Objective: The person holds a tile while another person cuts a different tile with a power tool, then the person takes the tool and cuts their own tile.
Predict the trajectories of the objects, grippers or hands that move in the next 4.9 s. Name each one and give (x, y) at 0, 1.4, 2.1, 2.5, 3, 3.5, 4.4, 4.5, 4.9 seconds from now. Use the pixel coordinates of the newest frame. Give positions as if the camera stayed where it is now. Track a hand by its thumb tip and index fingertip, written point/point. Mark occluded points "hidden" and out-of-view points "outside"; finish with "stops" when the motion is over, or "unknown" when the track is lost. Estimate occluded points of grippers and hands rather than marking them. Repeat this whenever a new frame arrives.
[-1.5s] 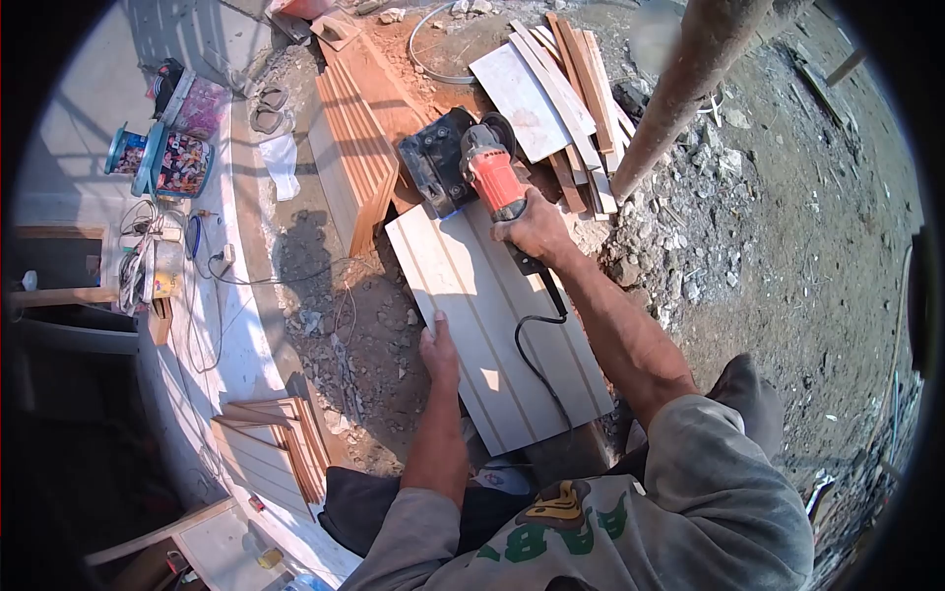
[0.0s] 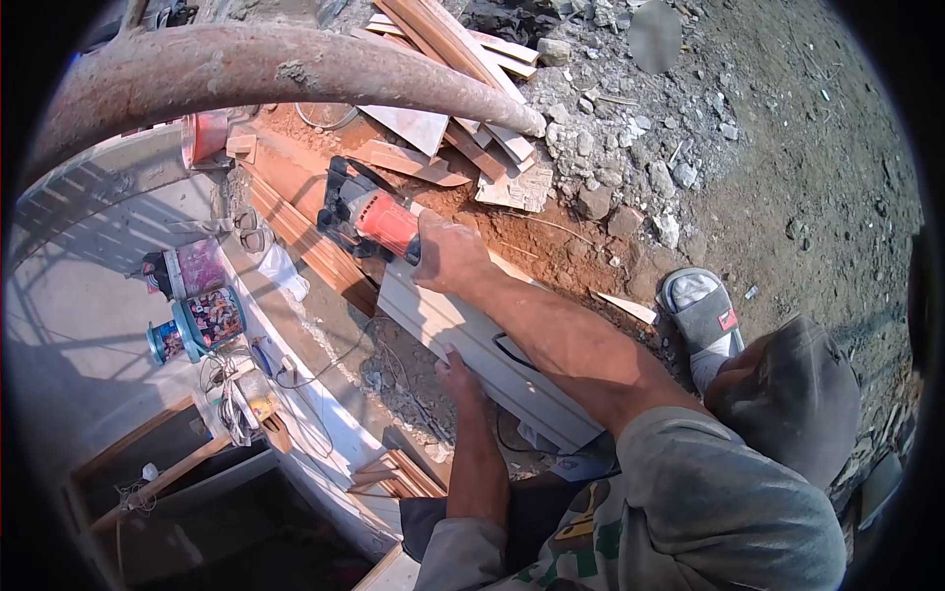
right hand: (421, 271)/(433, 235) (420, 254)/(433, 222) (422, 244)/(427, 221) (419, 245)/(428, 222) (418, 248)/(428, 224) stops

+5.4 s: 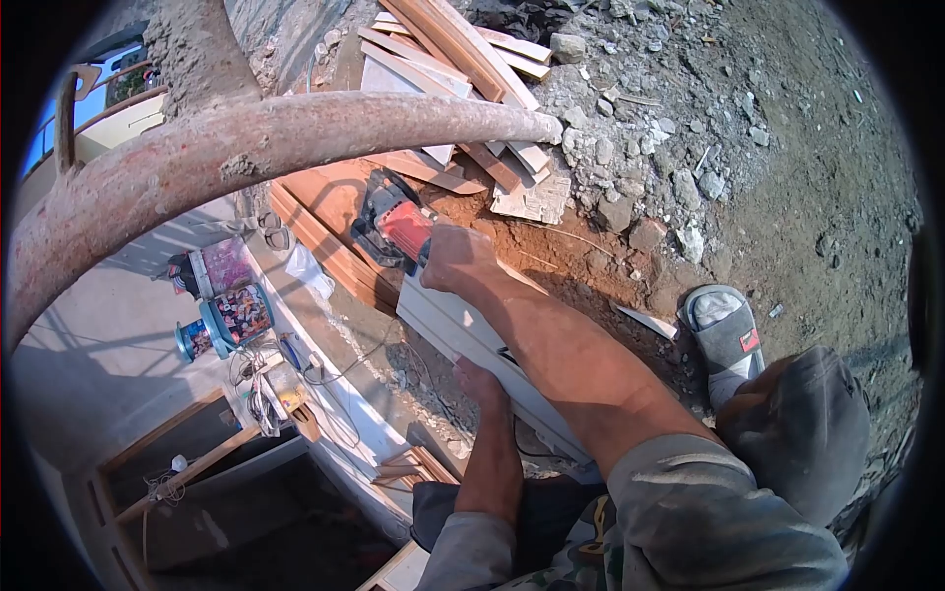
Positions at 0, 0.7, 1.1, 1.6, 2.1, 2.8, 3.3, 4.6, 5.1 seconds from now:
right hand: (435, 268)/(444, 242) (436, 272)/(446, 247) (437, 274)/(447, 246) (438, 276)/(446, 247) (436, 274)/(445, 249) (439, 278)/(450, 248) (442, 278)/(452, 248) (448, 279)/(454, 247) (451, 286)/(459, 251)

